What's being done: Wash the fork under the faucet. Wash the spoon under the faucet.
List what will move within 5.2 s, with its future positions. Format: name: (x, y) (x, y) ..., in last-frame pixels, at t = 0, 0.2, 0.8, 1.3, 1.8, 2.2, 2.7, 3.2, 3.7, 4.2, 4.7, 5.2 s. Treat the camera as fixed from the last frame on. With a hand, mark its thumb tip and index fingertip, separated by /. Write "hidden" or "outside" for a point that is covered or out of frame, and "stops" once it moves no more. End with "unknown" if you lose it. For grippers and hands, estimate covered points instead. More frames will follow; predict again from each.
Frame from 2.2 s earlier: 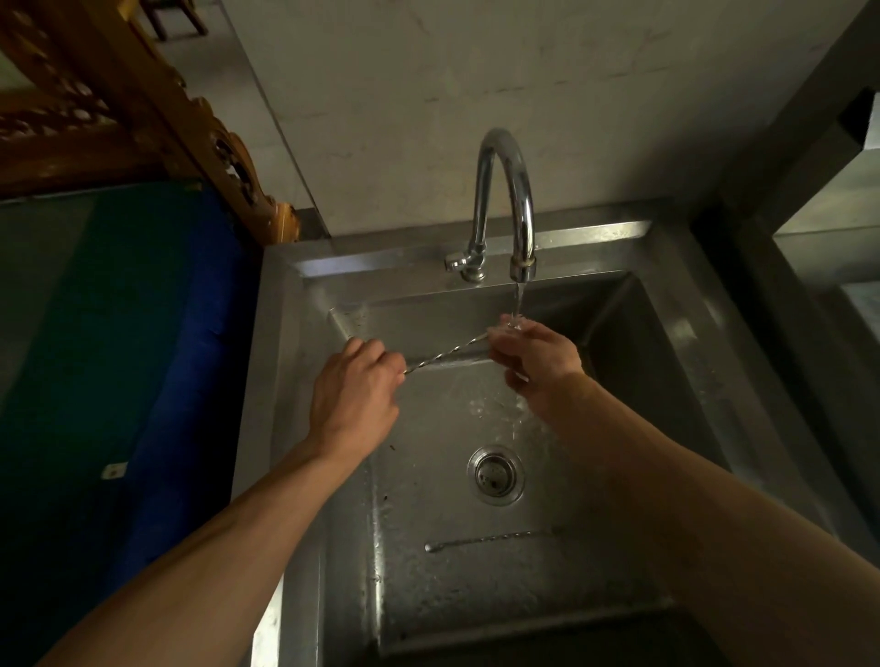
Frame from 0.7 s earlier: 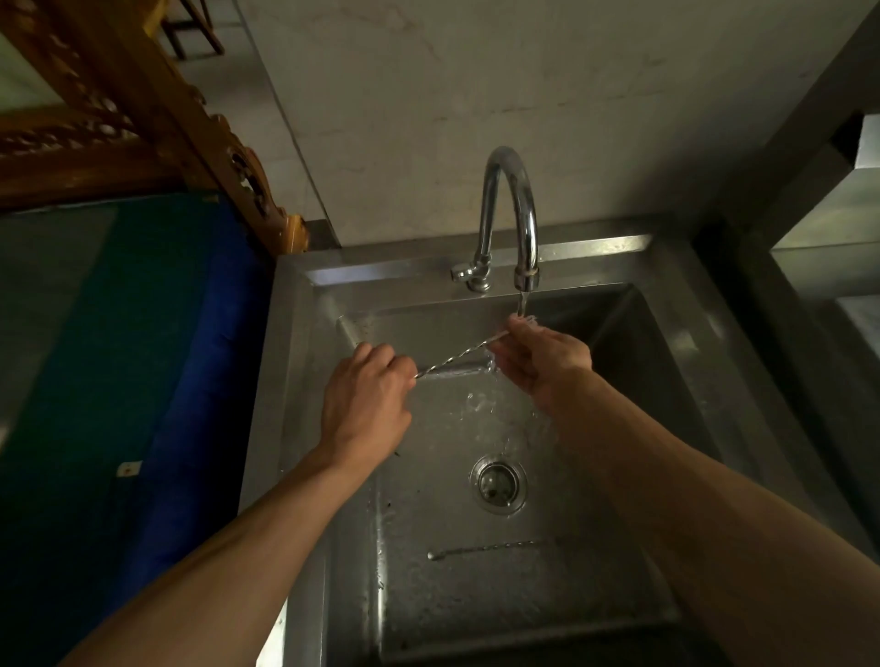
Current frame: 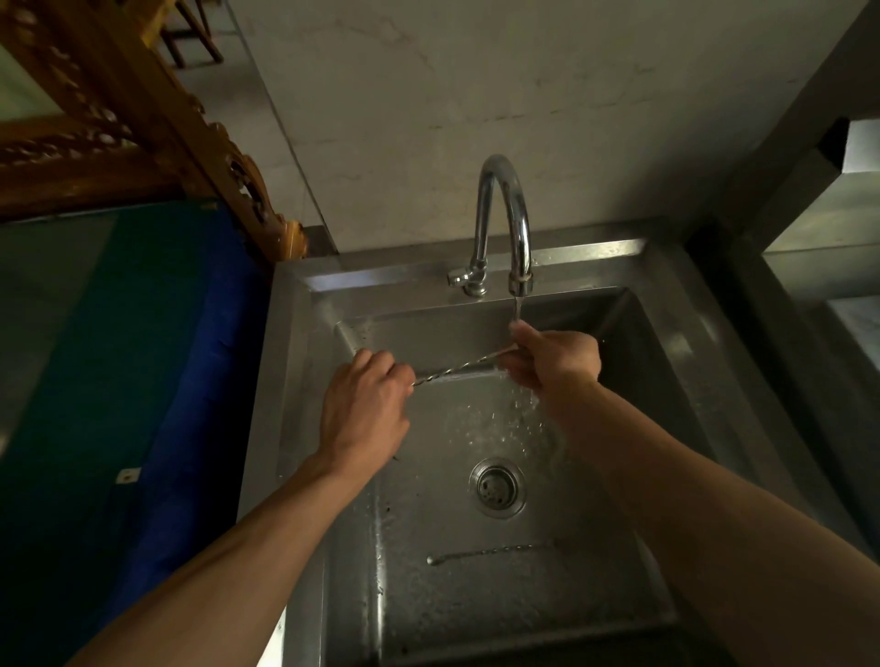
long twisted metal bar spoon with fork end: (443, 373) (435, 366) (436, 363) (458, 360) (428, 398) (410, 388) (434, 388) (456, 382) stops
left hand: (395, 395)/(404, 392) (385, 390)/(396, 383) (396, 390)/(406, 384) (424, 360)/(434, 360) (436, 371)/(438, 373) (417, 376)/(422, 385) (441, 376)/(439, 383) (464, 370)/(463, 374) (467, 369)/(463, 374) (464, 370)/(462, 376) (465, 373)/(449, 377) (465, 369)/(447, 374)
right hand: (511, 326)/(514, 344) (505, 331)/(514, 344) (531, 312)/(524, 324) (468, 371)/(456, 366) (427, 396)/(423, 395) (457, 345)/(454, 339) (483, 340)/(485, 342) (508, 325)/(512, 336) (507, 328)/(509, 335) (502, 329)/(507, 334) (506, 322)/(505, 330) (496, 328)/(496, 327)

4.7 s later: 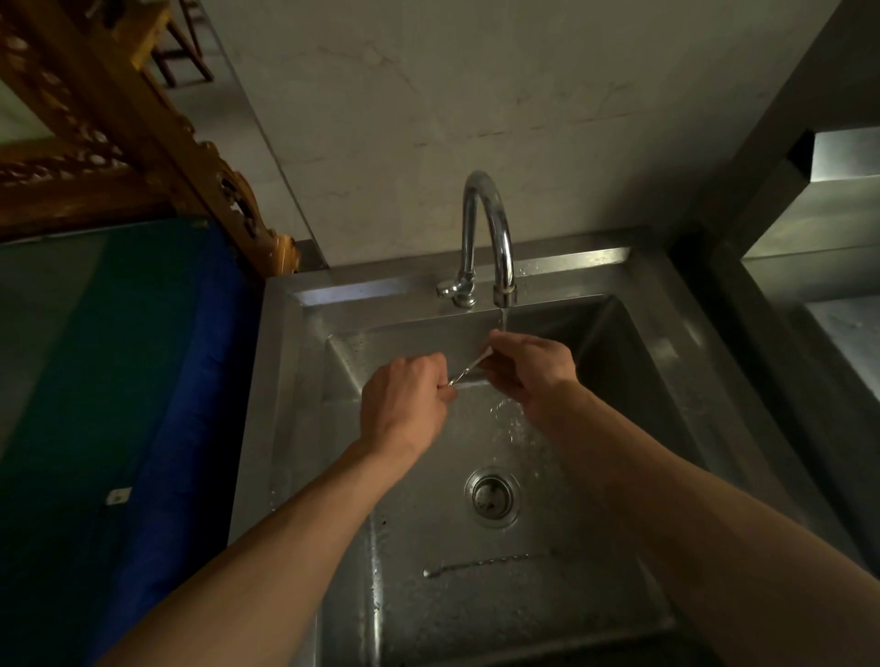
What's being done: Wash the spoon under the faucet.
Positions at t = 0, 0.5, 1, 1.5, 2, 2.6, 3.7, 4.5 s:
long twisted metal bar spoon with fork end: (444, 391) (442, 390) (451, 385) (456, 388) (448, 382) (453, 378) (445, 377) (453, 364)
left hand: (454, 384)/(438, 388) (454, 380)/(436, 386) (459, 375)/(445, 380) (461, 382)/(443, 387) (458, 372)/(445, 378) (461, 370)/(448, 376) (457, 364)/(445, 373) (472, 341)/(471, 347)
right hand: (493, 333)/(492, 341) (483, 339)/(483, 338) (492, 326)/(486, 340) (500, 323)/(495, 327) (478, 329)/(475, 323) (481, 331)/(482, 330) (484, 318)/(485, 319) (505, 318)/(500, 320)

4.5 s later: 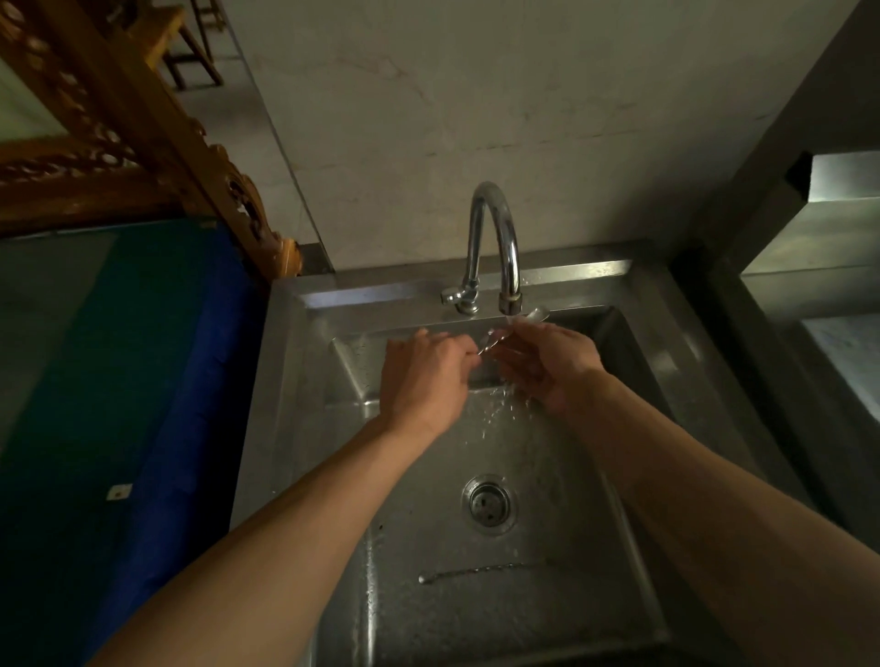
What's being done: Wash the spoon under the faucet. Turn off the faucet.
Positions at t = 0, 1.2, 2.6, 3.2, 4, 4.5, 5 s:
long twisted metal bar spoon with fork end: (457, 369) (584, 308) (425, 378) (423, 383) (489, 388) (489, 376) (492, 379)
left hand: (476, 346)/(475, 352) (510, 327)/(503, 333) (393, 394)/(391, 402) (371, 396)/(370, 405) (449, 320)/(429, 297) (449, 302)/(449, 299) (441, 309)/(444, 311)
right hand: (510, 324)/(504, 327) (611, 297)/(616, 292) (505, 335)/(501, 334) (495, 353)/(494, 357) (482, 386)/(476, 384) (481, 373)/(475, 372) (486, 376)/(479, 376)

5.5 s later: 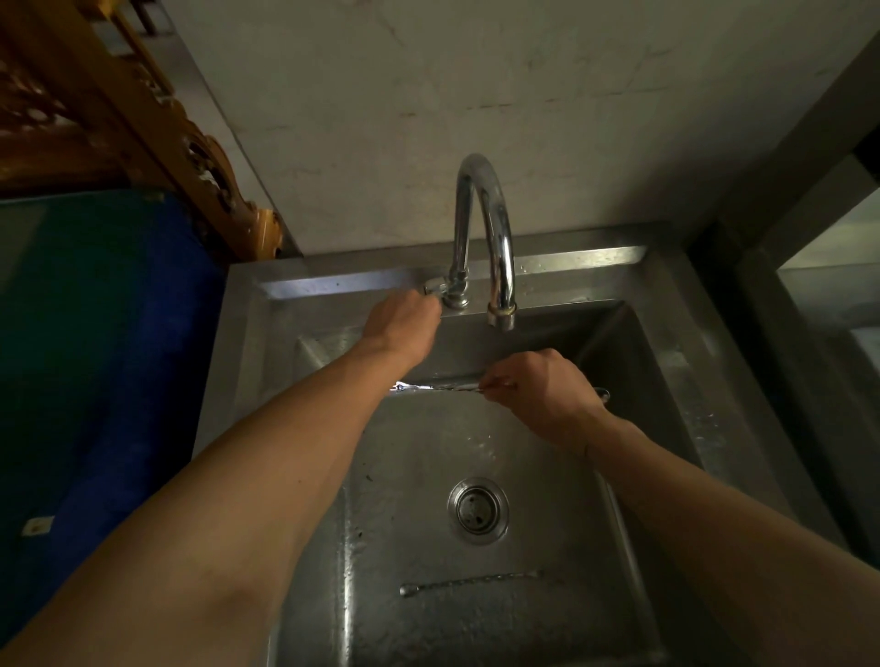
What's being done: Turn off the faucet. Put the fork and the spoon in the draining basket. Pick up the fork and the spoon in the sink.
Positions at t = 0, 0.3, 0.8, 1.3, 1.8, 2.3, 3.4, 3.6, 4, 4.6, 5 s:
long twisted metal bar spoon with fork end: (495, 389) (485, 377) (245, 393) hidden hidden outside outside outside outside hidden hidden
left hand: (431, 320)/(427, 319) (457, 369)/(456, 366) (155, 366)/(176, 356) unknown
right hand: (486, 385)/(479, 382) (483, 371)/(476, 366) (385, 330)/(372, 319) outside unknown

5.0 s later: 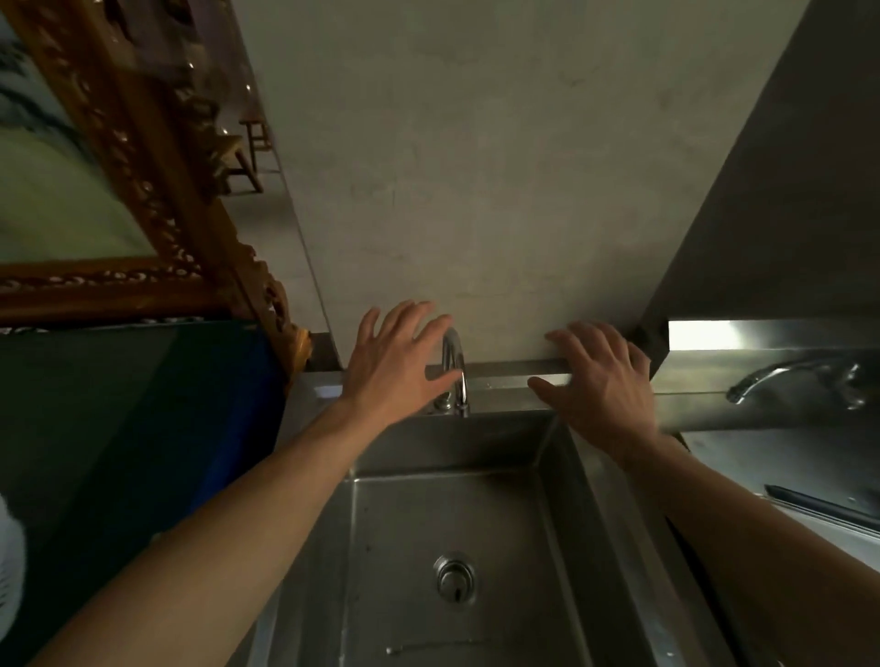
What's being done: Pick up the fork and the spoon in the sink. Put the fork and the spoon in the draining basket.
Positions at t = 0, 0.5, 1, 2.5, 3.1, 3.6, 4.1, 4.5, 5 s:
long twisted metal bar spoon with fork end: (443, 644) (443, 644) (443, 644) (443, 645) (447, 600) (407, 469) (356, 335) (180, 366) outside
left hand: (456, 370)/(443, 314) (414, 415)/(401, 373) (415, 536)/(404, 497) (400, 654)/(415, 636) (398, 610)/(409, 600) (342, 468)/(354, 465) (269, 342)/(277, 329) (68, 399)/(70, 395) outside
right hand: (529, 381)/(550, 329) (500, 418)/(517, 380) (505, 531)/(518, 494) (475, 643)/(464, 627) (489, 597)/(476, 582) (472, 466)/(468, 459) (449, 325)/(442, 320) (279, 332)/(284, 328) outside

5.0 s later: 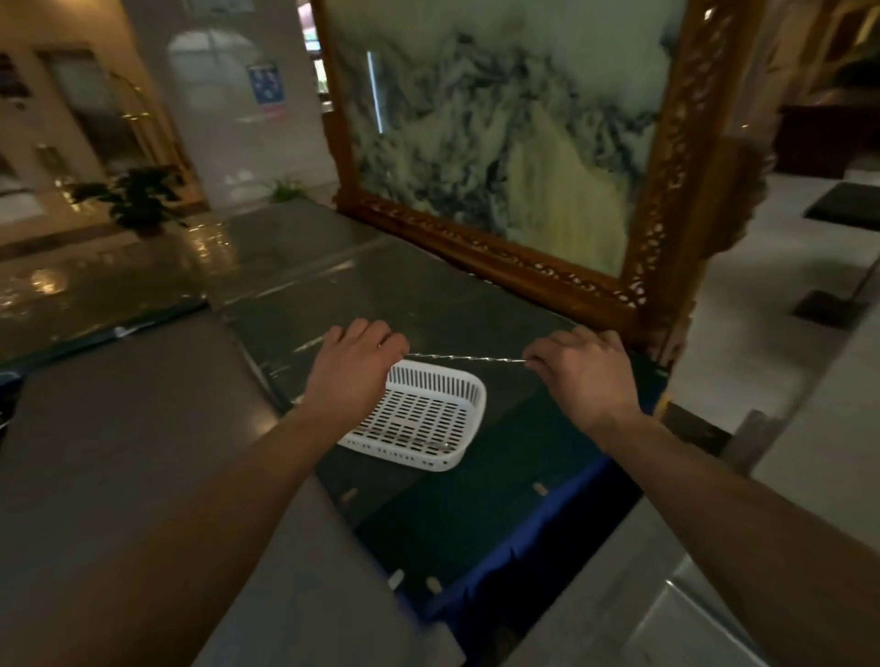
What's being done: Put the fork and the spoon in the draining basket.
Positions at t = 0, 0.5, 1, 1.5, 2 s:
long twisted metal bar spoon with fork end: (466, 358) (386, 341) (399, 369) (403, 407) (405, 414)
left hand: (376, 372)/(393, 353) (347, 352)/(351, 338) (364, 377)/(372, 369) (366, 418)/(378, 402) (372, 419)/(383, 407)
right hand: (530, 358)/(523, 355) (444, 355)/(436, 347) (443, 379)/(433, 377) (444, 415)/(442, 419) (443, 431)/(441, 422)

